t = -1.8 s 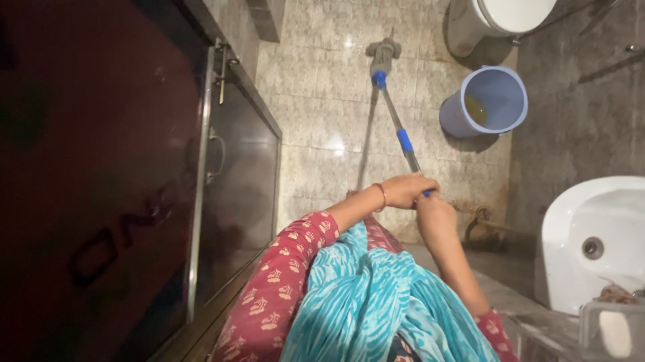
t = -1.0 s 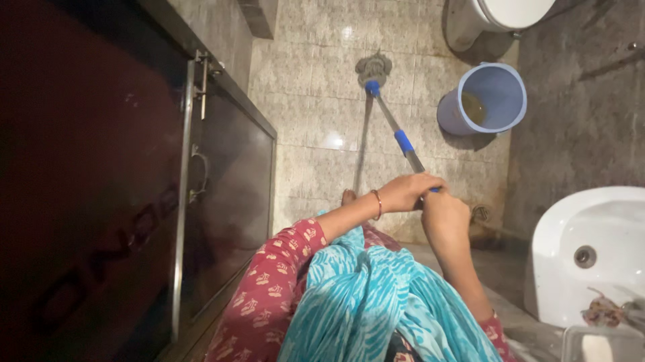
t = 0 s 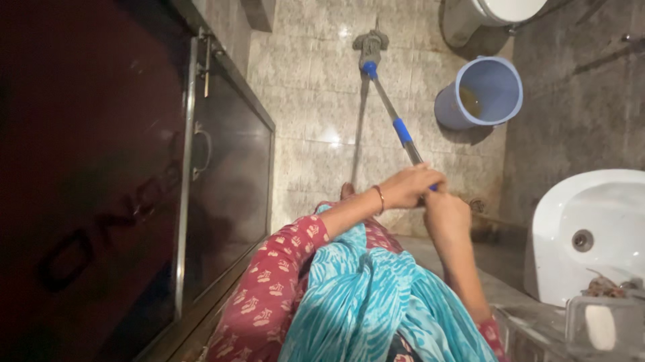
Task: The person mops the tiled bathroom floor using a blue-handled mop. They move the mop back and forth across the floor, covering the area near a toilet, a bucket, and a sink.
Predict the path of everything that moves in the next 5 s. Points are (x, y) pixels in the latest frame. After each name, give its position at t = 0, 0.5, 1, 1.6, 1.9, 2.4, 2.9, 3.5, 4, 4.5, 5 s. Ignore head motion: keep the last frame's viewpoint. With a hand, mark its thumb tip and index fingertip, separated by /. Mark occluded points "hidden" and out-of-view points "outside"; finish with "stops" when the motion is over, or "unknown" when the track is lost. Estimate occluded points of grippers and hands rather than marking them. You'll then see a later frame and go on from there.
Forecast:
blue-handled string mop: (397, 121) (386, 137) (373, 97) (377, 116) (385, 149) (376, 150) (352, 94) (366, 124) (376, 171) (367, 135) (353, 126)
left hand: (429, 200)/(442, 187) (416, 219)/(430, 203) (390, 171)/(398, 162) (398, 188)/(406, 182) (419, 231)/(435, 214) (415, 234)/(426, 220) (373, 162)/(377, 160) (388, 195)/(394, 186) (420, 244)/(427, 228) (387, 206)/(399, 197) (371, 188)/(375, 186)
right hand: (435, 206)/(428, 203) (419, 216)/(415, 216) (385, 178)/(385, 182) (397, 193)/(396, 193) (423, 231)/(422, 228) (416, 229)/(415, 223) (370, 171)/(372, 166) (390, 200)/(389, 195) (408, 256)/(420, 241) (386, 213)/(387, 212) (368, 192)/(369, 195)

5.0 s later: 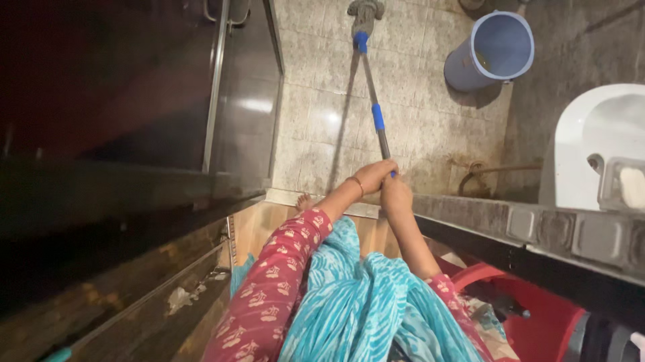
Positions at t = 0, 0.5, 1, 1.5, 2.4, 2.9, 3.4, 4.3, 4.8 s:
blue-handled string mop: (376, 106) (382, 157) (371, 162) (365, 107) (376, 179) (379, 184) (362, 129) (372, 173) (373, 184)
left hand: (390, 175)/(395, 173) (414, 240)/(425, 226) (401, 246)/(411, 235) (381, 180)/(386, 178) (414, 265)/(427, 253) (418, 271)/(430, 259) (380, 203)/(386, 198) (415, 256)/(422, 239) (421, 264)/(430, 246)
right hand: (387, 179)/(388, 181) (410, 245)/(420, 239) (403, 250)/(406, 246) (380, 187)/(379, 187) (416, 274)/(420, 267) (423, 271)/(423, 268) (379, 211)/(379, 209) (414, 251)/(415, 245) (421, 260)/(423, 259)

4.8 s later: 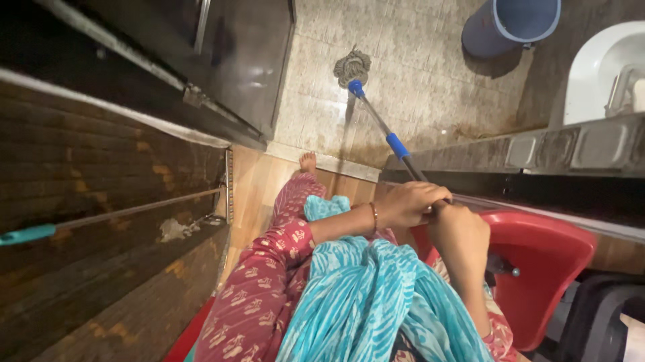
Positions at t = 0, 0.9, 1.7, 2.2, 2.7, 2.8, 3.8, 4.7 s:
blue-handled string mop: (391, 135) (372, 69) (384, 150) (377, 100) (359, 64) (359, 70) (373, 112) (370, 83)
left hand: (435, 219)/(447, 200) (388, 147)/(394, 143) (435, 240)/(447, 220) (404, 184)/(418, 173) (376, 142)/(384, 136) (375, 150)/(385, 142) (397, 195)/(416, 183) (386, 160)/(397, 151)
right hand: (436, 214)/(438, 213) (386, 157)/(387, 156) (436, 237)/(434, 231) (405, 188)/(407, 181) (377, 148)/(376, 143) (375, 154)/(377, 149) (400, 197)/(405, 193) (386, 165)/(389, 161)

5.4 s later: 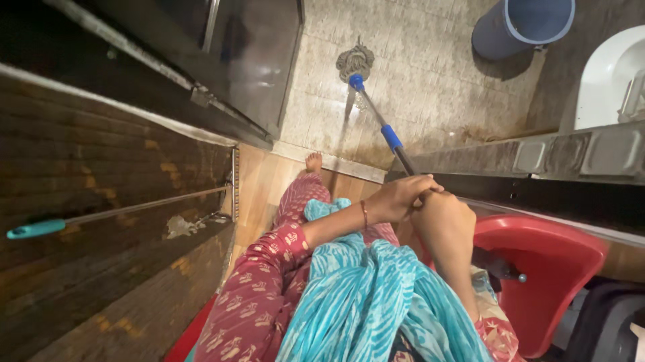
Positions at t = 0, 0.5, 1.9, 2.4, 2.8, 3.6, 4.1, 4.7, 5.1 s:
blue-handled string mop: (386, 127) (382, 83) (408, 110) (391, 80) (393, 89) (418, 108) (393, 83) (389, 98) (402, 106)
left hand: (417, 205)/(439, 189) (392, 168)/(411, 147) (426, 188)/(444, 169) (388, 163)/(400, 151) (389, 165)/(403, 157) (426, 189)/(447, 168) (383, 159)/(398, 148) (382, 174)/(396, 170) (426, 180)/(440, 164)
right hand: (417, 204)/(422, 206) (392, 169)/(393, 164) (423, 185)/(426, 189) (388, 165)/(389, 159) (387, 169)/(389, 168) (426, 186)/(430, 191) (382, 155)/(384, 158) (381, 173)/(385, 175) (423, 178)/(428, 185)

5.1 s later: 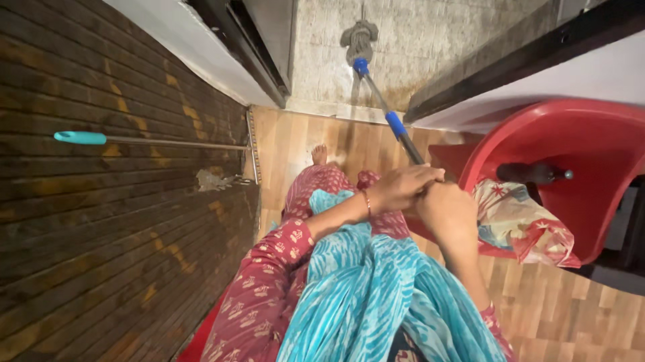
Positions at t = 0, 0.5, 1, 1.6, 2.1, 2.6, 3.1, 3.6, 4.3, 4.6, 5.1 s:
blue-handled string mop: (390, 114) (370, 89) (370, 77) (371, 144) (358, 131) (359, 78) (353, 75) (358, 138) (364, 66) (371, 53) (366, 117)
left hand: (428, 193)/(441, 176) (382, 170)/(395, 160) (378, 159)/(389, 148) (408, 212)/(427, 196) (398, 200)/(409, 180) (374, 157)/(385, 150) (376, 165)/(384, 156) (399, 216)/(415, 206) (373, 157)/(384, 148) (392, 139)/(403, 138) (397, 206)/(412, 192)
right hand: (423, 195)/(430, 198) (379, 171)/(385, 174) (377, 159)/(382, 154) (405, 221)/(410, 219) (388, 192)/(397, 201) (375, 157)/(378, 160) (372, 160)/(375, 162) (393, 224)/(399, 228) (375, 153)/(379, 153) (392, 139)/(394, 142) (394, 202)/(400, 197)

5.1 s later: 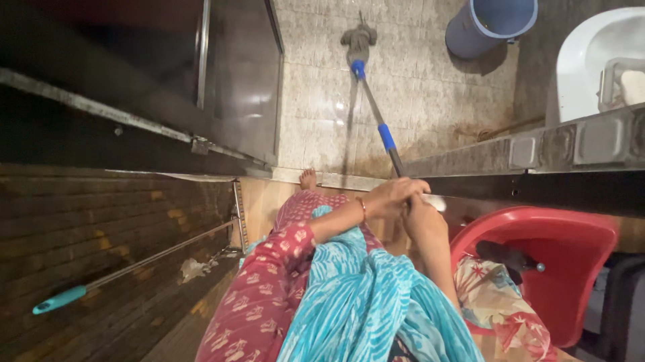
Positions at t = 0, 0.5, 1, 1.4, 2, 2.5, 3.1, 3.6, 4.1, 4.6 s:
blue-handled string mop: (382, 126) (383, 122) (384, 86) (387, 95) (389, 126) (385, 74) (386, 74) (395, 94) (384, 58) (382, 44)
left hand: (410, 208)/(424, 193) (390, 198)/(405, 189) (389, 160)/(399, 156) (406, 170)/(417, 164) (421, 200)/(435, 186) (399, 159)/(408, 149) (403, 155)/(416, 148) (419, 168)/(437, 160) (396, 140)/(407, 134) (394, 128)/(408, 120)
right hand: (407, 203)/(411, 201) (389, 198)/(394, 201) (387, 159)/(389, 162) (406, 169)/(410, 173) (421, 197)/(428, 206) (397, 157)/(398, 160) (402, 154)/(406, 155) (418, 168)/(424, 173) (393, 143)/(394, 144) (395, 127)/(398, 126)

